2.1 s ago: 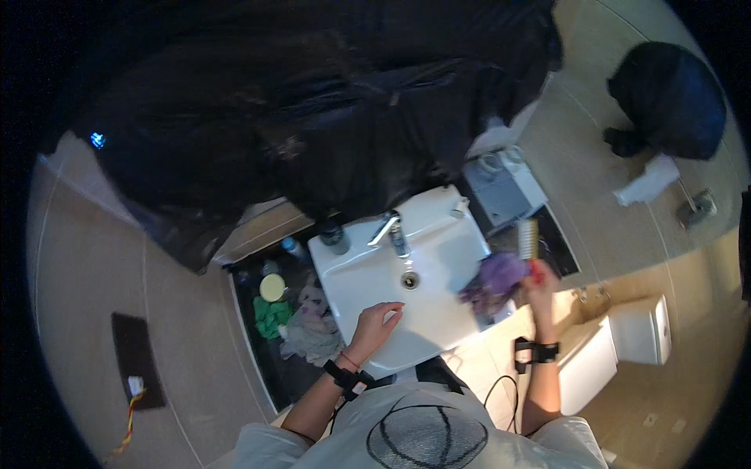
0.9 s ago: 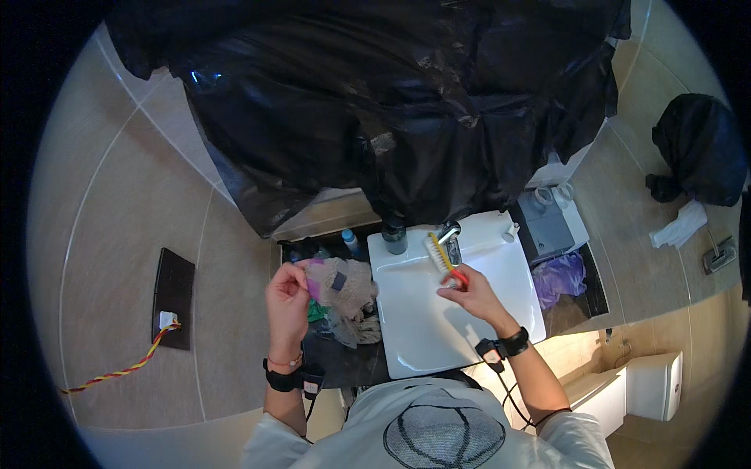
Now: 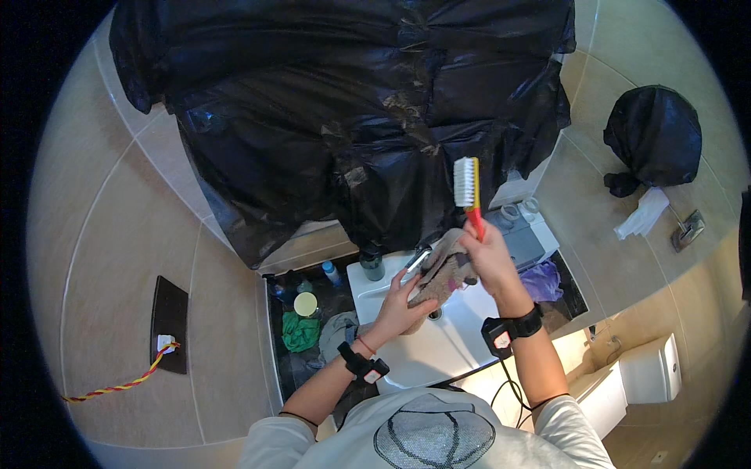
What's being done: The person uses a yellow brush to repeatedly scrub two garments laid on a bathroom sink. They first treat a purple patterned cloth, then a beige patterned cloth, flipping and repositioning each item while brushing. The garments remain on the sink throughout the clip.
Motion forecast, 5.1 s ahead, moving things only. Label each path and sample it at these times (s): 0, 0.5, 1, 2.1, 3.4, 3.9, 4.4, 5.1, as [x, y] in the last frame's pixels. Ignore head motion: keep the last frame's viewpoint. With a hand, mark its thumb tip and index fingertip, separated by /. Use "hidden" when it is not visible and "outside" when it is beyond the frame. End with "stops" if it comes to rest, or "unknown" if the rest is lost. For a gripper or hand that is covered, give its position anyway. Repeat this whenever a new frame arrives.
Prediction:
yellow and red scrub brush: [471, 197] [612, 215] [556, 273] [487, 329] [442, 365] [476, 343] [493, 354] [454, 358]
beige towel with pink and dark squares: [440, 276] [468, 299] [451, 310] [423, 328] [423, 332] [421, 334] stops
left hand: [434, 305]/[419, 278] [376, 329]/[377, 318] [345, 322]/[348, 317] [369, 369]/[374, 361] [409, 398]/[415, 386] [410, 390]/[410, 388] [423, 395]/[435, 382] [419, 396]/[432, 380]
right hand: [458, 239]/[470, 238] [590, 223]/[588, 225] [550, 293]/[550, 293] [499, 344]/[498, 336] [457, 375]/[457, 373] [480, 352]/[487, 356] [496, 359]/[496, 357] [463, 366]/[465, 364]

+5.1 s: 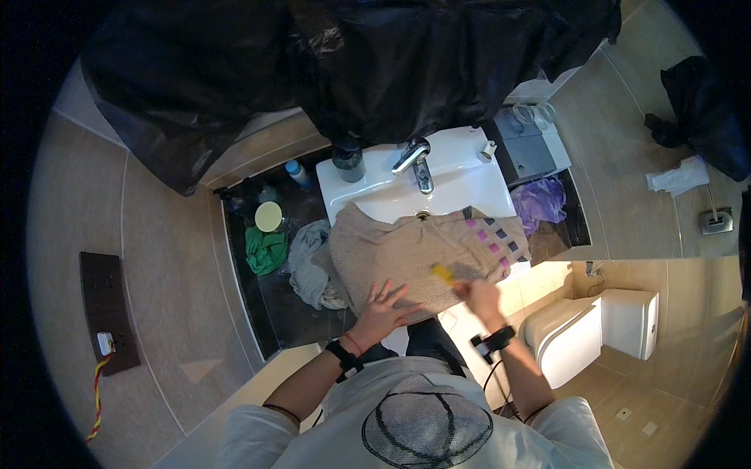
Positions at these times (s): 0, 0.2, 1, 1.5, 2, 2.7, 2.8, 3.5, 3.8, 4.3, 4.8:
yellow and red scrub brush: [446, 277] [476, 259] [467, 251] [474, 251] [434, 279] [449, 275] [462, 270] [477, 235] [427, 244] [434, 257] [486, 262]
beige towel with pink and dark squares: [417, 258] [418, 259] [414, 260] [417, 259] [413, 257] [391, 252] [391, 252] [389, 254] [380, 258] [387, 244] [433, 244]
left hand: [407, 323]/[423, 306] [408, 322]/[423, 306] [402, 313]/[392, 280] [404, 315]/[398, 281] [391, 315]/[388, 284] [411, 300]/[414, 277] [413, 302]/[417, 280] [446, 309]/[458, 286] [408, 318]/[416, 313] [397, 272]/[396, 260] [457, 290]/[460, 285]
right hand: [457, 288]/[458, 285] [482, 272]/[485, 271] [474, 261]/[475, 257] [475, 264]/[476, 259] [444, 291]/[450, 287] [458, 284]/[458, 279] [469, 280]/[469, 276] [483, 248]/[492, 245] [440, 252]/[445, 244] [454, 270]/[450, 259] [495, 285]/[497, 272]

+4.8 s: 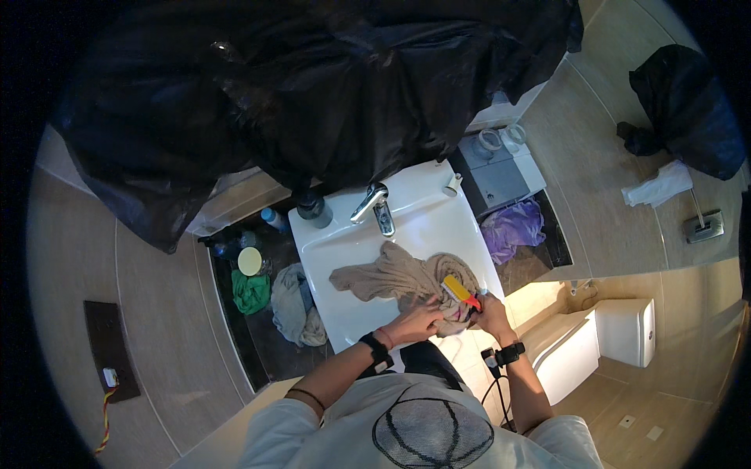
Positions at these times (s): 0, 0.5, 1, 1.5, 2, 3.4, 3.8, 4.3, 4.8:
yellow and red scrub brush: [461, 293] [425, 257] [467, 217] [500, 171] [443, 277] [448, 310] [443, 311] [398, 327] [402, 315]
beige towel with pink and dark squares: [406, 279] [395, 269] [399, 261] [374, 243] [392, 276] stops
left hand: [432, 323]/[435, 318] [371, 275]/[372, 270] [332, 249]/[342, 240] [287, 240]/[300, 235] [368, 345]/[369, 333] [366, 351]/[372, 347] [367, 349]/[373, 345] [368, 350]/[372, 344] [385, 337]/[374, 313]
right hand: [472, 315]/[473, 302] [436, 279]/[437, 268] [461, 244]/[469, 246] [467, 216]/[478, 208] [452, 298]/[461, 292] [448, 329]/[457, 329] [440, 329]/[446, 334] [422, 338]/[429, 336] [411, 327]/[422, 327]

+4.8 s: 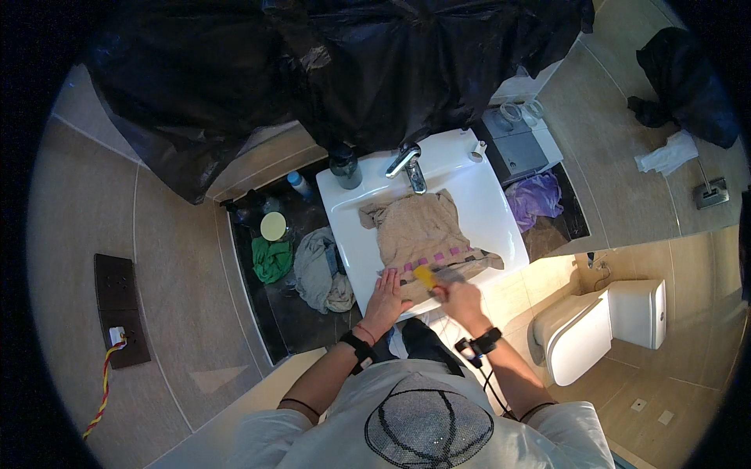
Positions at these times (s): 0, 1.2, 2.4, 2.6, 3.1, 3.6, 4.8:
yellow and red scrub brush: [429, 280] [478, 287] [477, 259] [418, 294] [470, 237] [472, 234] [464, 256]
left hand: [412, 303]/[401, 279] [410, 323]/[416, 304] [410, 315]/[400, 282] [410, 314]/[399, 281] [401, 321]/[394, 287] [402, 321]/[395, 288] [410, 310]/[397, 281]
right hand: [440, 291]/[450, 292] [483, 295]/[482, 287] [477, 271]/[484, 278] [443, 301]/[454, 304] [471, 251]/[485, 247] [471, 258]/[474, 258] [462, 277]/[468, 279]

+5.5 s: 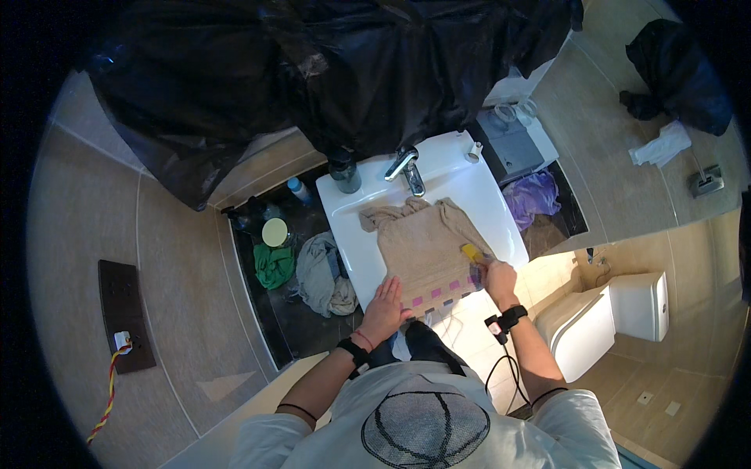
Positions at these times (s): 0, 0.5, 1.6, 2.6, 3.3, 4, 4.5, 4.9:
yellow and red scrub brush: [474, 256] [440, 269] [441, 276] [488, 254] [465, 268] [422, 291] [406, 295] [408, 287]
left hand: [412, 314]/[399, 283] [411, 314]/[390, 282] [425, 307]/[413, 279] [420, 317]/[414, 289] [410, 314]/[391, 283] [414, 314]/[395, 283] [401, 311]/[385, 283] [405, 311]/[386, 282]
right hand: [471, 270]/[475, 270] [442, 287]/[449, 291] [455, 286]/[455, 283] [493, 269]/[494, 267] [473, 278]/[470, 274] [447, 296]/[449, 292] [427, 299]/[425, 295] [428, 291]/[427, 288]

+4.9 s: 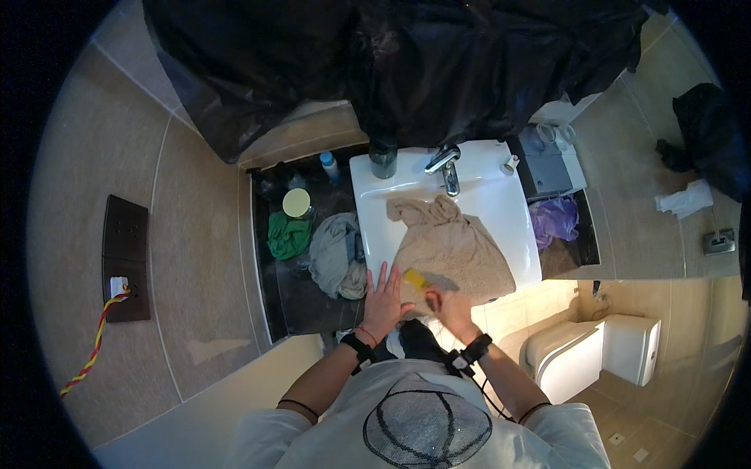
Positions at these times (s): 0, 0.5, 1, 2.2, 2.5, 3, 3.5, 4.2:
yellow and red scrub brush: [419, 283] [458, 263] [500, 262] [451, 281] [508, 261] [465, 263] [436, 279] [503, 244]
left hand: [412, 306]/[399, 274] [409, 308]/[397, 277] [425, 304]/[422, 274] [422, 317]/[428, 290] [421, 317]/[428, 291] [420, 317]/[429, 293] [417, 318]/[427, 294] [414, 264]/[412, 261]
right hand: [438, 291]/[438, 288] [463, 274]/[462, 270] [507, 273]/[505, 269] [470, 293]/[469, 289] [511, 273]/[510, 269] [470, 279]/[470, 276] [455, 285]/[455, 280] [509, 256]/[511, 258]

